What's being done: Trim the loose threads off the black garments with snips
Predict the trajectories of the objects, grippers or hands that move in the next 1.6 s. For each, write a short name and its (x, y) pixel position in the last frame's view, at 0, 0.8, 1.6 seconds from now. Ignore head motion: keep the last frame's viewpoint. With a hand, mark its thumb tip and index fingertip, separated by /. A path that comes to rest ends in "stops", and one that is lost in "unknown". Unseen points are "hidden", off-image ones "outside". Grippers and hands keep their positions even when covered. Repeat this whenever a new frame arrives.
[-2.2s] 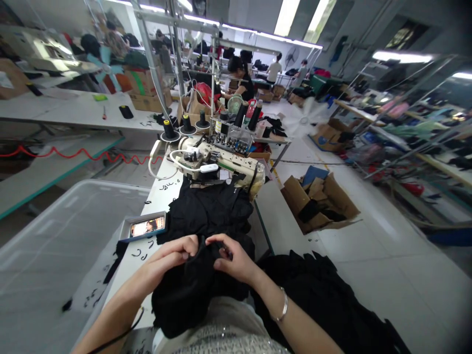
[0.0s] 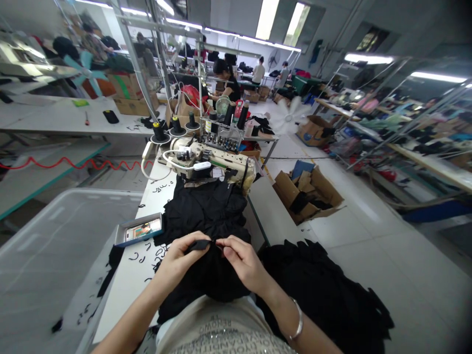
small thread snips: (221, 248) (239, 266) hidden
black garment: (206, 272) (215, 285) (323, 302)
left hand: (209, 244)/(211, 250) (223, 260)/(226, 264) unknown
right hand: (224, 250)/(213, 247) (225, 273)/(223, 258) (363, 309)/(369, 309)

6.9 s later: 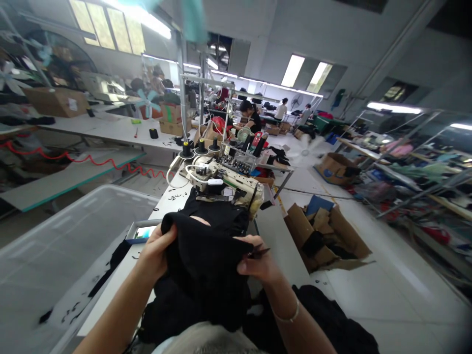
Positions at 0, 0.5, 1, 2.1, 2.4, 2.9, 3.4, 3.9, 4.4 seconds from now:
small thread snips: (258, 253) (247, 239) (234, 252) (210, 240) (213, 242) (266, 273) (417, 333) (245, 248) (255, 241)
black garment: (205, 267) (214, 256) (201, 252) (196, 254) (198, 255) (223, 263) (275, 276) stops
black garment: hidden hidden hidden hidden hidden hidden (211, 262) (214, 272) (223, 244)
left hand: (179, 224)/(188, 224) (205, 230)/(208, 212) (197, 231)/(198, 231) (203, 240)/(208, 235) (206, 245)/(208, 247) (222, 256)/(232, 247) (209, 234)/(215, 233) (224, 252)/(224, 246) (212, 211)/(213, 208)
right hand: (233, 266)/(233, 260) (228, 233)/(232, 244) (216, 247)/(211, 233) (215, 242)/(211, 241) (210, 244)/(207, 242) (252, 265)/(252, 267) (380, 311)/(391, 312) (238, 248)/(238, 248) (242, 232)/(241, 236)

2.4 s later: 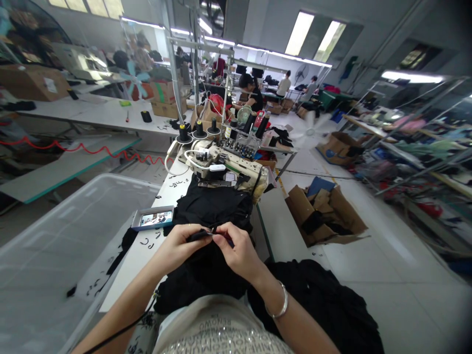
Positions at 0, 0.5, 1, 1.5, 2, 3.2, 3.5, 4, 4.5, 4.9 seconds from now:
small thread snips: (220, 235) (275, 262) (421, 310) (250, 234) (262, 230) (233, 252) (255, 238) (243, 244) (254, 243) (246, 238)
black garment: (206, 265) (235, 267) (296, 282) stops
black garment: hidden hidden (218, 253) (221, 260) (231, 238) (205, 244) (209, 238) (208, 248) (219, 257) (218, 261)
left hand: (212, 238)/(214, 240) (230, 250)/(240, 240) (214, 225)/(220, 222) (229, 240)/(229, 233) (216, 201)/(217, 198) (186, 218)/(184, 219) (182, 219)/(184, 216) (220, 246)/(217, 217) (213, 230)/(214, 231) (215, 233)/(215, 235)
right hand: (216, 237)/(213, 235) (261, 255)/(260, 256) (385, 290)/(394, 290) (243, 234)/(243, 234) (248, 222)/(248, 225) (218, 257)/(221, 240) (246, 231)/(245, 232) (231, 242)/(229, 246) (240, 235)/(238, 223) (230, 235)/(230, 239)

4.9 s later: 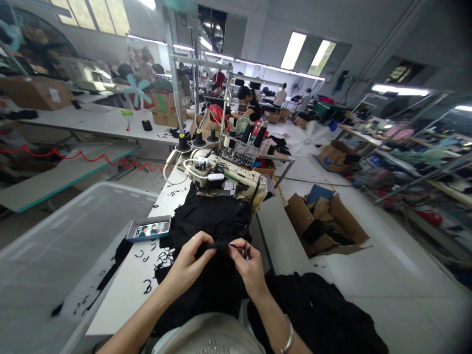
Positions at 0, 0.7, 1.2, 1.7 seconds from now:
small thread snips: (246, 252) (249, 279) (271, 268) (266, 252)
black garment: (216, 277) (229, 282) (250, 263) (245, 266)
left hand: (214, 246)/(213, 248) (226, 283)/(224, 277) (248, 251)/(247, 248) (246, 243)/(244, 245)
right hand: (229, 248)/(229, 252) (236, 276)/(230, 275) (257, 262)/(256, 242) (252, 247)/(250, 224)

